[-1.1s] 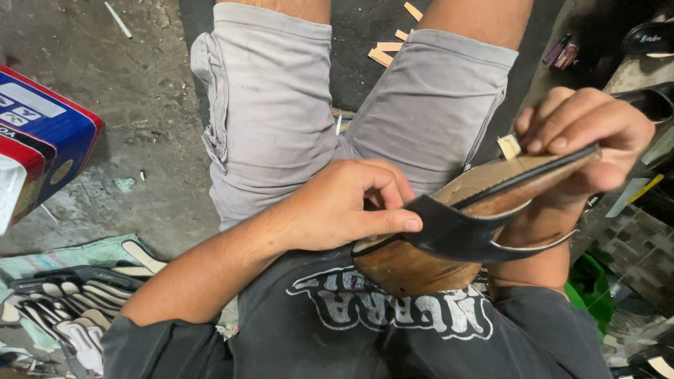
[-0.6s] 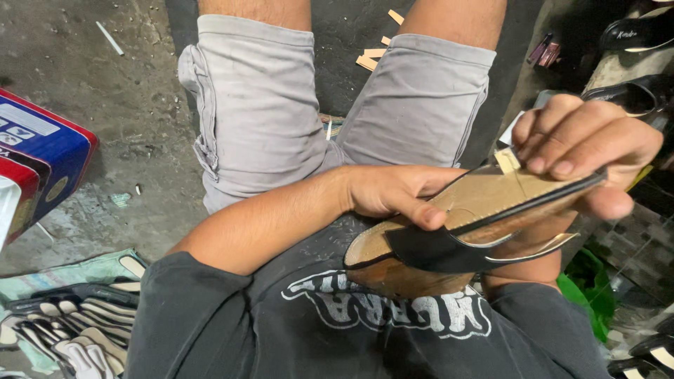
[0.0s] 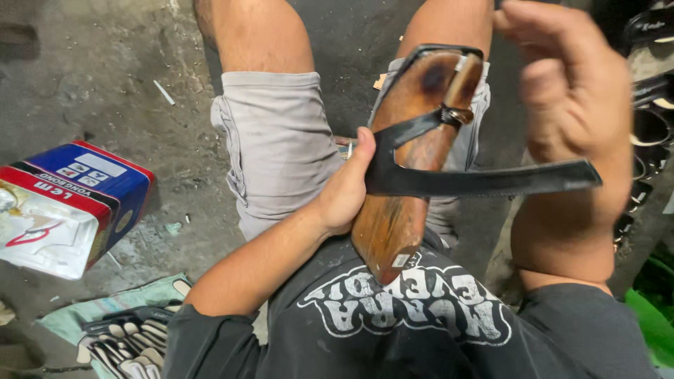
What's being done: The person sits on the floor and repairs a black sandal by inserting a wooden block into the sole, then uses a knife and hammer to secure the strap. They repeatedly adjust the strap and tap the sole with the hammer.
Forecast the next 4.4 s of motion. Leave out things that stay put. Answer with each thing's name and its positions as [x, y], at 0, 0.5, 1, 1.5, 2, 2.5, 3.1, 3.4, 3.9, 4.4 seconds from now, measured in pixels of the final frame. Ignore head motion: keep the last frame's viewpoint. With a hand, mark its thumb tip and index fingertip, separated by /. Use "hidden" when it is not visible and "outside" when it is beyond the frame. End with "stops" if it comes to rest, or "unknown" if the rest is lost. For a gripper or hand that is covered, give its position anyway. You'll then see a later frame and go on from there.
black sandal on a wooden shoe last: [413, 158] [368, 147] [350, 161] [353, 177] [362, 111] [393, 121] [440, 109] [305, 101] [286, 109] [306, 104]
red utility knife: hidden hidden hidden hidden hidden hidden [479, 93] [479, 93] [419, 114] [529, 133]
left hand: [365, 131]/[419, 145] [320, 150]/[375, 135] [312, 129]/[367, 142] [328, 170]/[373, 123] [378, 168]/[354, 107] [386, 135]/[373, 79] [413, 132]/[413, 95] [271, 71]/[269, 56] [259, 83]/[247, 49] [276, 70]/[267, 42]
right hand: [487, 129]/[494, 111] [452, 187]/[454, 167] [397, 185]/[397, 177] [407, 221]/[358, 174] [380, 184]/[379, 165] [413, 161]/[432, 135] [449, 140]/[467, 139] [464, 110]/[465, 114] [420, 109]/[427, 119] [558, 120]/[552, 118]

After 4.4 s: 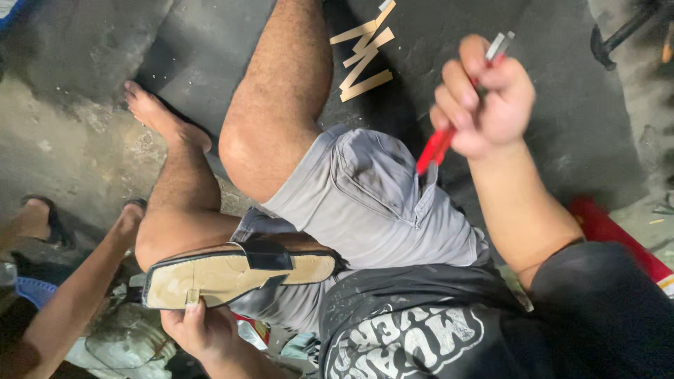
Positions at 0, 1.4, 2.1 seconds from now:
black sandal on a wooden shoe last: [237, 274] [242, 356] [228, 372]
red utility knife: [461, 108] [300, 320] [303, 329]
left hand: [192, 305]/[178, 278] outside [237, 377]/[229, 375]
right hand: [486, 71]/[473, 78] [269, 345]/[267, 337] [285, 368]/[282, 333]

